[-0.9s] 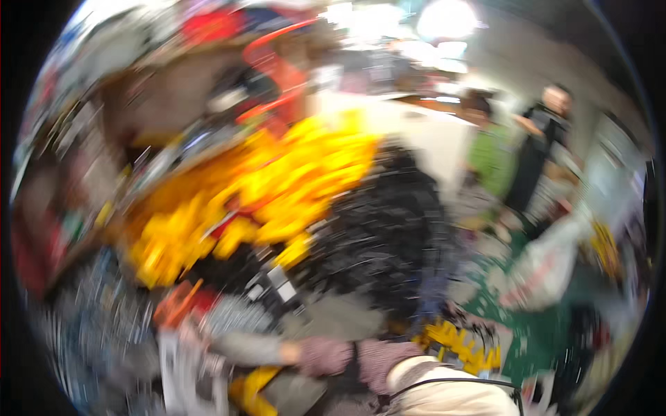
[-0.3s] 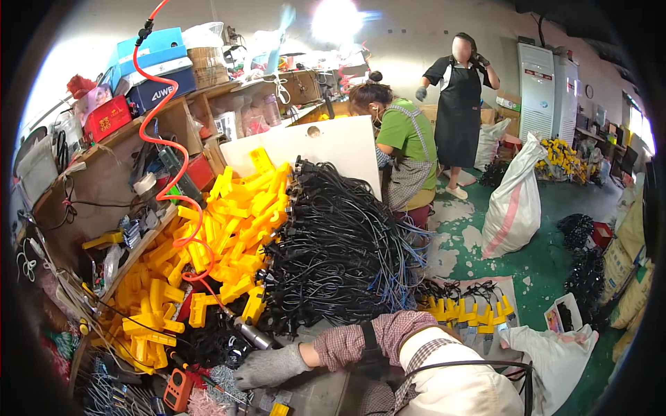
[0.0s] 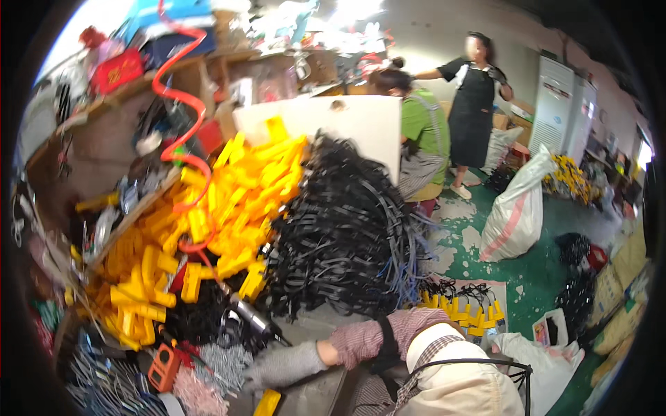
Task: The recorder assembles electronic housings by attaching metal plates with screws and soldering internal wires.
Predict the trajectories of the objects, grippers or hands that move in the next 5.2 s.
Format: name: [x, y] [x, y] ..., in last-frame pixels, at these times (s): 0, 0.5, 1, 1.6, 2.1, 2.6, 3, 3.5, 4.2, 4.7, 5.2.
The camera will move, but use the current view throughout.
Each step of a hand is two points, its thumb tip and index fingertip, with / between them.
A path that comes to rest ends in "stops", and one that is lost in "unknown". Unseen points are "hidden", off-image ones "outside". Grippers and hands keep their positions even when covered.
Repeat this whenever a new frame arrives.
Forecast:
yellow housing base with metal plate and black cord: [267, 404] [267, 404] outside outside outside outside stops
left hand: outside outside outside outside/[256, 415] outside outside outside outside outside stops
right hand: [267, 391]/[259, 386] [291, 388]/[277, 386] [278, 388]/[266, 387] [280, 414]/[260, 413] [275, 413]/[261, 415] [254, 371]/[245, 373] [211, 277]/[201, 274] [213, 217]/[203, 206] [255, 174]/[256, 165] [276, 119]/[271, 109] [255, 159]/[255, 142]

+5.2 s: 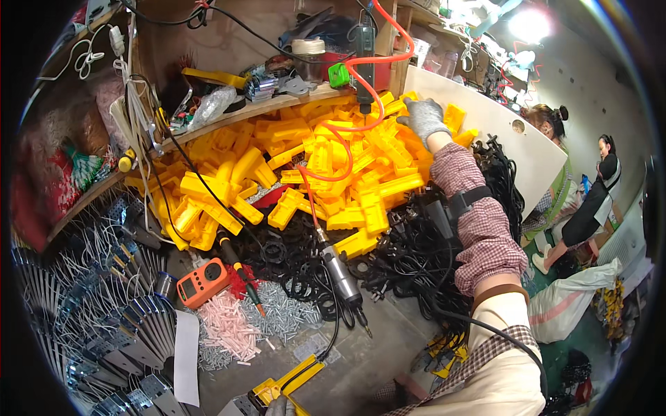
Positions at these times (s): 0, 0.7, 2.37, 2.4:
yellow housing base with metal plate and black cord: [267, 392] [265, 394] [246, 404] [245, 405]
yellow T-shaped housing cover: hidden [400, 190] [282, 392] [281, 392]
right hand: [400, 121]/[406, 106] [409, 179]/[415, 171] [287, 375]/[284, 364] [283, 369]/[285, 360]

